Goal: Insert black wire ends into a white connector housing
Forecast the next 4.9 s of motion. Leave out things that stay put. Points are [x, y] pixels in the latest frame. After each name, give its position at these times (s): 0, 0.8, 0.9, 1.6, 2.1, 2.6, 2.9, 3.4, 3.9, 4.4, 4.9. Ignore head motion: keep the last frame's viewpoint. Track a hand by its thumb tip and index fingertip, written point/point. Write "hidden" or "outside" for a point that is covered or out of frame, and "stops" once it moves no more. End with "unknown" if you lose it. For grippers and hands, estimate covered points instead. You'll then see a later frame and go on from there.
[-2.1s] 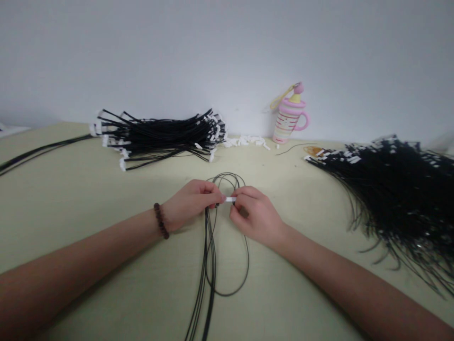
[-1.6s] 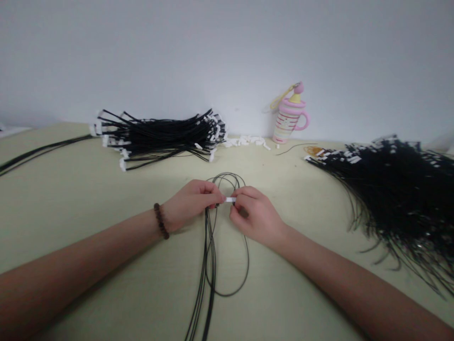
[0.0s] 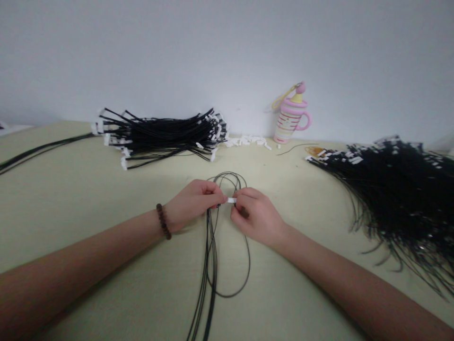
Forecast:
black wire harness with white connectors: [222, 203] [222, 204] [222, 204] [222, 204] [221, 203] [222, 203] [222, 203] [221, 204] [222, 199] [216, 182] [224, 219]
left hand: [227, 198]/[219, 206] [227, 199]/[219, 206] [226, 199]/[219, 206] [225, 199]/[219, 206] [225, 199]/[219, 206] [226, 199]/[219, 206] [226, 199]/[219, 206] [226, 199]/[219, 205] [227, 194]/[220, 202] [218, 175]/[216, 178] [227, 214]/[221, 219]
right hand: [235, 209]/[239, 215] [235, 209]/[240, 216] [234, 210]/[240, 216] [234, 209]/[240, 215] [235, 210]/[240, 215] [234, 210]/[241, 215] [234, 209]/[241, 214] [234, 210]/[240, 216] [237, 204]/[237, 209] [238, 195]/[236, 200] [250, 187]/[246, 180]

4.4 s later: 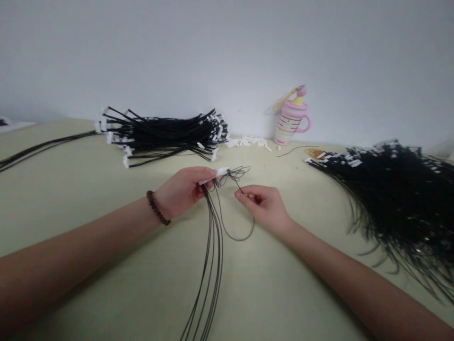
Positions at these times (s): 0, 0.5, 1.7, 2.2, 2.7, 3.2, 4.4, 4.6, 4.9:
black wire harness with white connectors: [216, 182] [223, 218] [224, 196] [226, 196] [227, 195] [226, 194] [220, 190] stops
left hand: [218, 174]/[217, 177] [227, 212]/[220, 218] [230, 192]/[226, 199] [230, 195]/[227, 202] [230, 193]/[225, 202] [229, 193]/[224, 201] [223, 185]/[220, 190] stops
right hand: [238, 195]/[235, 199] [250, 187]/[246, 180] [223, 213]/[218, 221] [217, 220]/[218, 218] [219, 219]/[221, 215] [221, 215]/[222, 212] [308, 148]/[303, 148] [307, 151]/[309, 153] [270, 166]/[270, 169]

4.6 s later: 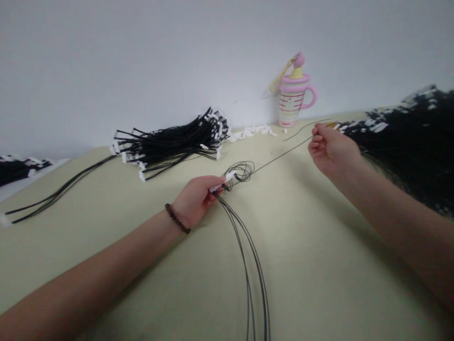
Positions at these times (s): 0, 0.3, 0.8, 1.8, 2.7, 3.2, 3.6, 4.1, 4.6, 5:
black wire harness with white connectors: [227, 185] [226, 185] [228, 188] [229, 188] [229, 189] [229, 189] [231, 189] stops
left hand: [228, 180]/[227, 185] [227, 181]/[227, 185] [231, 180]/[226, 188] [231, 180]/[229, 188] [232, 181]/[230, 190] [233, 182]/[231, 189] [234, 183]/[232, 190] [235, 184]/[234, 192] [236, 186]/[236, 193] [237, 187]/[238, 192]
right hand: [314, 125]/[317, 127] [273, 151]/[274, 154] [242, 197]/[240, 203] [241, 198]/[239, 204] [242, 195]/[239, 202] [242, 194]/[241, 198] stops

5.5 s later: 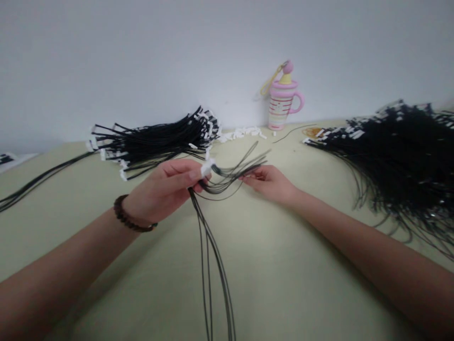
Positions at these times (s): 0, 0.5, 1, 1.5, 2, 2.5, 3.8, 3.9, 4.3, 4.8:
black wire harness with white connectors: [206, 178] [224, 198] [222, 193] [218, 190] [216, 189] [218, 189] [218, 188] [218, 188] [219, 188] [221, 191]
left hand: [207, 176]/[210, 179] [227, 197]/[223, 205] [225, 188]/[224, 195] [221, 183]/[218, 190] [220, 182]/[217, 189] [221, 183]/[218, 189] [221, 182]/[220, 188] [221, 182]/[220, 188] [221, 181]/[220, 187] [225, 185]/[223, 192]
right hand: [242, 182]/[238, 181] [261, 168]/[260, 164] [225, 213]/[221, 217] [292, 136]/[288, 137] [258, 161]/[257, 163] [236, 198]/[237, 206] stops

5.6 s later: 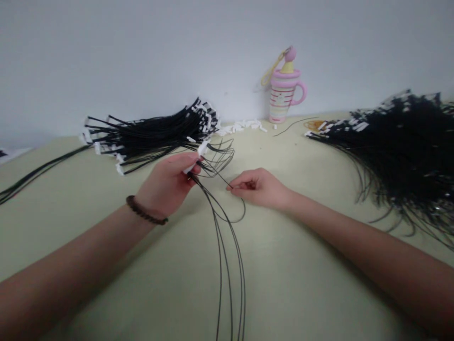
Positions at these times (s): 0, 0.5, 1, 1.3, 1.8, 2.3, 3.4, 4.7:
black wire harness with white connectors: [201, 163] [225, 198] [221, 182] [221, 181] [221, 181] [221, 184] [214, 180] [212, 177]
left hand: [202, 159]/[202, 161] [227, 195]/[224, 202] [222, 177]/[223, 182] [223, 177]/[223, 180] [224, 177]/[225, 180] [222, 179]/[223, 185] [217, 172]/[216, 178] [214, 169]/[213, 175]
right hand: [233, 191]/[229, 192] [260, 158]/[260, 142] [219, 202]/[218, 205] [220, 196]/[220, 205] [219, 196]/[224, 205] [229, 201]/[221, 202] [231, 195]/[243, 205] [232, 200]/[244, 209]

